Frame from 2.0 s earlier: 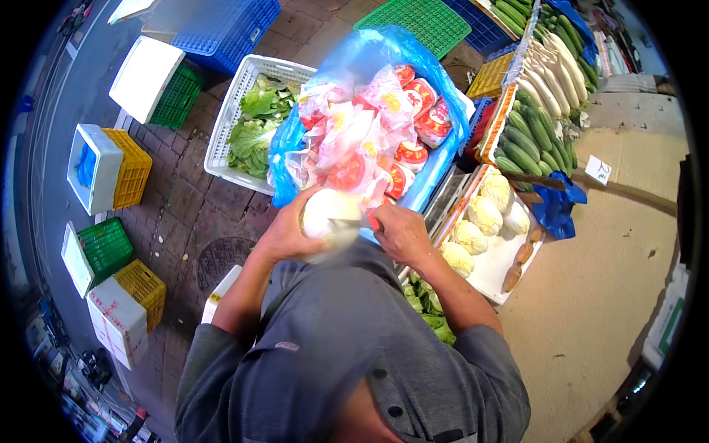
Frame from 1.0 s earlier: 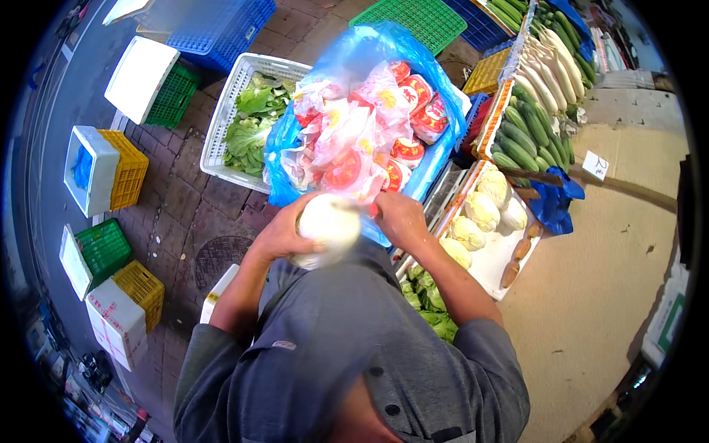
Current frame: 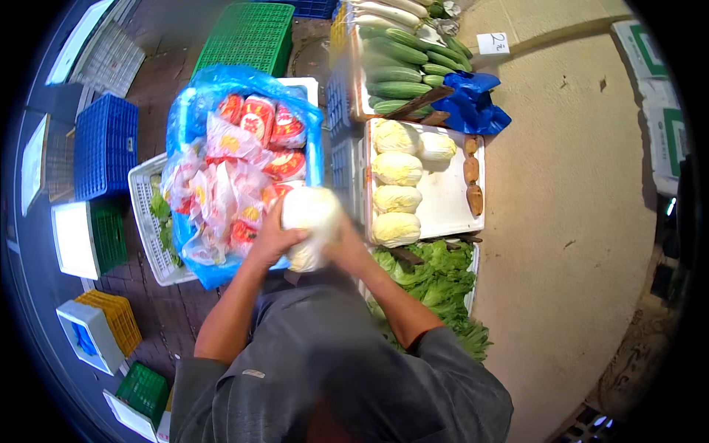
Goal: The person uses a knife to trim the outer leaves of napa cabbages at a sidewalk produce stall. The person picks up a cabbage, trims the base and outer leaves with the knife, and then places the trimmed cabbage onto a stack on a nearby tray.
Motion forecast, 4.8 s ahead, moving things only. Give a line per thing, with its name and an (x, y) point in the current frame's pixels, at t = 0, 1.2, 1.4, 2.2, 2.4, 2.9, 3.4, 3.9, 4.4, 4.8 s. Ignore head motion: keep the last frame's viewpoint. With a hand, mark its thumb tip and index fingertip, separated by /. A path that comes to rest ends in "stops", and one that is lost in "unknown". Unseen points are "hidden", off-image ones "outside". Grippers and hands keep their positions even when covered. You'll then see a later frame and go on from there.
pale napa cabbage: (310, 225) (437, 189) (431, 181) (435, 176) stops
pale napa cabbage: (256, 120) (256, 120) (256, 120) (256, 120) (254, 120) (261, 128) (273, 154) (230, 214) (215, 231) (214, 228)
red-printed plastic wrapper: (256, 120) (256, 120) (256, 120) (256, 120) (254, 120) (261, 128) (273, 154) (229, 212) (214, 229) (212, 226)
heap of crumpled plastic wrappers: (218, 194) (218, 194) (218, 194) (226, 199) (208, 198) (174, 221) stops
left hand: (309, 234)/(299, 194) (292, 220)/(282, 208) (273, 224)/(260, 214) (239, 241)/(229, 235) (234, 247)/(217, 237) (236, 268)/(228, 260) (245, 252)/(242, 244) (213, 204)/(244, 184) (216, 209)/(225, 198) (214, 204)/(227, 193)
right hand: (315, 249)/(328, 202) (439, 205)/(451, 183) (437, 195)/(441, 169) (290, 150)/(288, 141) (261, 113)/(267, 99) (262, 137)/(268, 114) (272, 156)/(295, 129) (271, 243)/(269, 201) (245, 232)/(241, 222) (246, 224)/(246, 224)

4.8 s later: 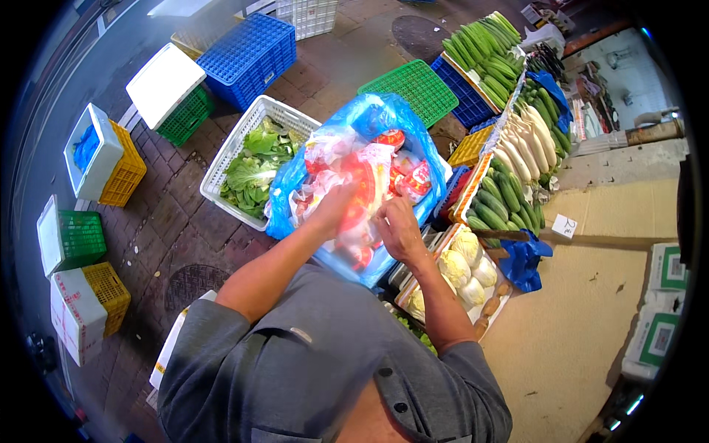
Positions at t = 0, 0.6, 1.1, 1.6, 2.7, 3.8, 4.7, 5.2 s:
pale napa cabbage: (359, 199) (350, 192) (351, 195) (349, 194) (341, 202) (357, 206) (367, 210) (395, 223)
red-printed plastic wrapper: (359, 197) (357, 193) (356, 193) (361, 196) (343, 202) (328, 198) (347, 203) (348, 194)
left hand: (357, 185)/(365, 187) (330, 170)/(352, 177) (332, 173)/(353, 176) (327, 172)/(350, 176) (335, 200)/(342, 196) (342, 196)/(351, 185) (347, 203)/(348, 202) (337, 192)/(328, 180)
right hand: (380, 218)/(382, 217) (419, 212)/(420, 197) (386, 187)/(381, 193) (398, 185)/(392, 185) (367, 224)/(367, 208) (387, 170)/(375, 174) (385, 214)/(382, 198) (415, 223)/(399, 218)

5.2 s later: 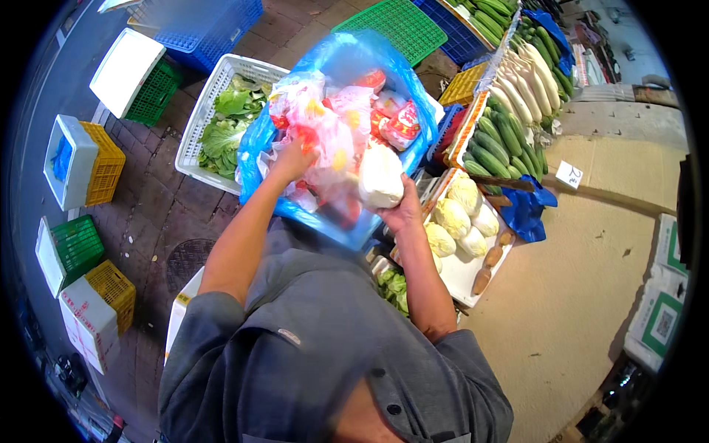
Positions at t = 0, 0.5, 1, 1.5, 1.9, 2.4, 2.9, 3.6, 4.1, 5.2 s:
knife with red and black handle: hidden hidden hidden hidden (370, 231) (365, 235) (326, 219) (333, 214) (330, 222) (326, 220)
pale napa cabbage: (380, 177) (346, 208) (266, 236) (290, 223) (277, 218) (278, 215) (286, 221) (290, 229) stops
red-printed plastic wrapper: (321, 150) (301, 148) stops
left hand: (312, 148)/(301, 135) (335, 237)/(340, 176) (259, 244)/(261, 209) (271, 233)/(286, 190) (262, 229)/(278, 184) (264, 225)/(281, 183) (269, 228)/(293, 188) (272, 237)/(302, 197) (277, 245)/(308, 205) (284, 245)/(306, 202)
right hand: (404, 175)/(386, 169) (374, 185)/(342, 193) (332, 219)/(335, 216) (334, 216)/(342, 206) (369, 223)/(371, 205) (359, 248)/(355, 240) (340, 221)/(333, 211) (345, 211)/(343, 209) (341, 214)/(342, 211) (340, 220)/(339, 217)

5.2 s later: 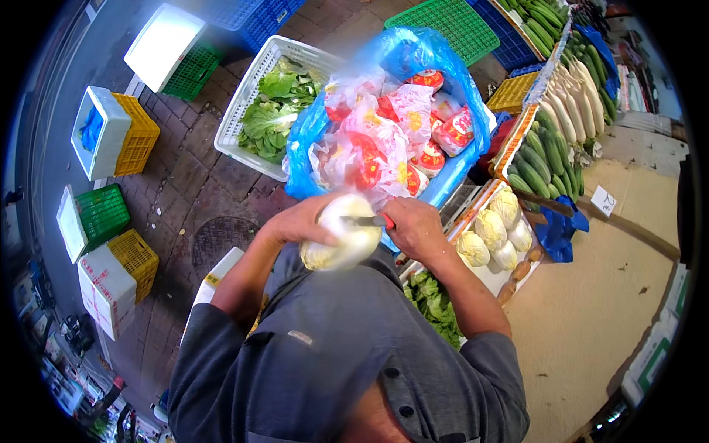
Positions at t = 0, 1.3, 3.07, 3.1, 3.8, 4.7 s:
knife with red and black handle: (379, 221) (372, 180) (488, 285) (488, 285) (510, 287) (402, 208)
pale napa cabbage: (342, 230) (327, 227) (479, 273) (479, 272) (490, 272) (490, 272)
heap of crumpled plastic wrappers: (366, 131) (366, 131) (366, 131) (366, 131) (370, 136) (348, 145)
left hand: (339, 246)/(360, 201) (306, 214)/(346, 193) (471, 278)/(465, 271) (473, 278)/(467, 272) (405, 161)/(408, 124) (331, 164)/(323, 157)
right hand: (392, 222)/(392, 220) (358, 198)/(350, 190) (486, 278)/(486, 273) (486, 279)/(486, 274) (502, 283)/(502, 282) (394, 201)/(393, 206)

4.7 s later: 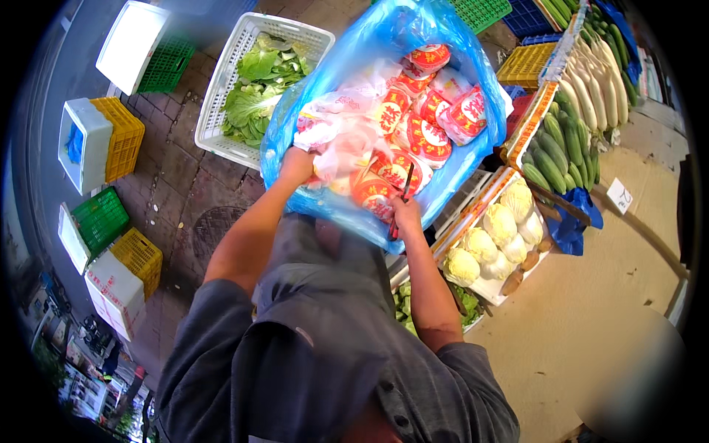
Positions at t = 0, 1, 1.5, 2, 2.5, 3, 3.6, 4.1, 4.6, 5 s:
knife with red and black handle: (402, 200) (434, 242) (422, 244) (424, 249) (443, 234) (438, 202) (451, 130) (385, 151) (394, 123) (394, 161)
pale napa cabbage: (374, 196) (381, 205) (377, 205) (380, 205) (398, 210) (376, 190) (389, 134) (349, 168) (354, 152) (355, 171)
red-printed plastic wrapper: (374, 196) (381, 205) (377, 205) (380, 205) (396, 212) (374, 190) (389, 134) (345, 163) (348, 145) (349, 163)
left hand: (319, 156)/(310, 147) (385, 216)/(397, 194) (382, 214)/(394, 190) (378, 219)/(396, 191) (406, 210)/(412, 180) (329, 166)/(373, 149) (332, 144)/(361, 128) (331, 172)/(331, 145) (354, 177)/(336, 136) (359, 190)/(342, 146)
right hand: (393, 193)/(392, 198) (429, 234)/(428, 229) (421, 235)/(419, 230) (420, 240)/(418, 235) (437, 224)/(434, 217) (421, 214)/(424, 193) (428, 140)/(429, 121) (381, 170)/(373, 148) (382, 138)/(381, 129) (380, 178)/(379, 166)

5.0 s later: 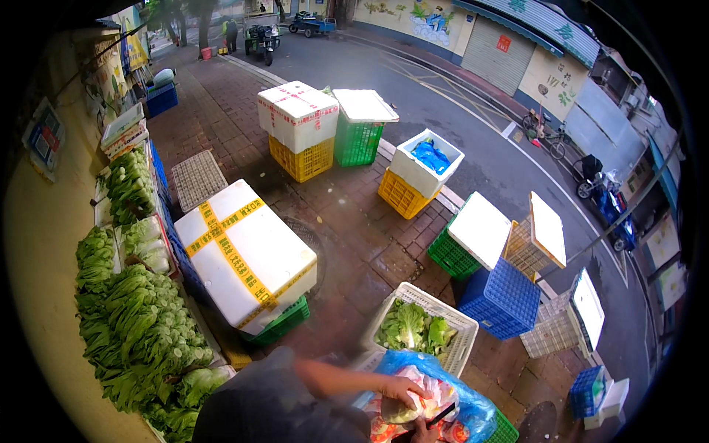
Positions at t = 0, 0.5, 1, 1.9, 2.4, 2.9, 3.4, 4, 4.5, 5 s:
knife with red and black handle: (428, 425) (420, 432) (432, 441) outside outside outside (413, 442) (379, 441) (368, 442) (379, 442)
pale napa cabbage: (402, 405) (404, 406) (433, 415) (422, 404) (413, 404) (425, 392) (422, 421) (412, 442) outside outside
red-printed plastic wrapper: (409, 402) (410, 404) (438, 419) (460, 424) (424, 440) (387, 435) (401, 419) (418, 425) (420, 409) (439, 404)
left hand: (412, 411)/(428, 399) (403, 415)/(428, 404) (415, 417)/(446, 409) (444, 388)/(436, 409) (432, 391)/(428, 408) (441, 380)/(441, 395) (446, 407)/(436, 414) (412, 420)/(414, 419) (424, 399)/(425, 394) (415, 434)/(404, 431)
right hand: (419, 420)/(418, 419) (415, 426)/(415, 427) (428, 429)/(422, 433) outside outside outside (431, 437)/(423, 430) outside/(421, 442) outside outside

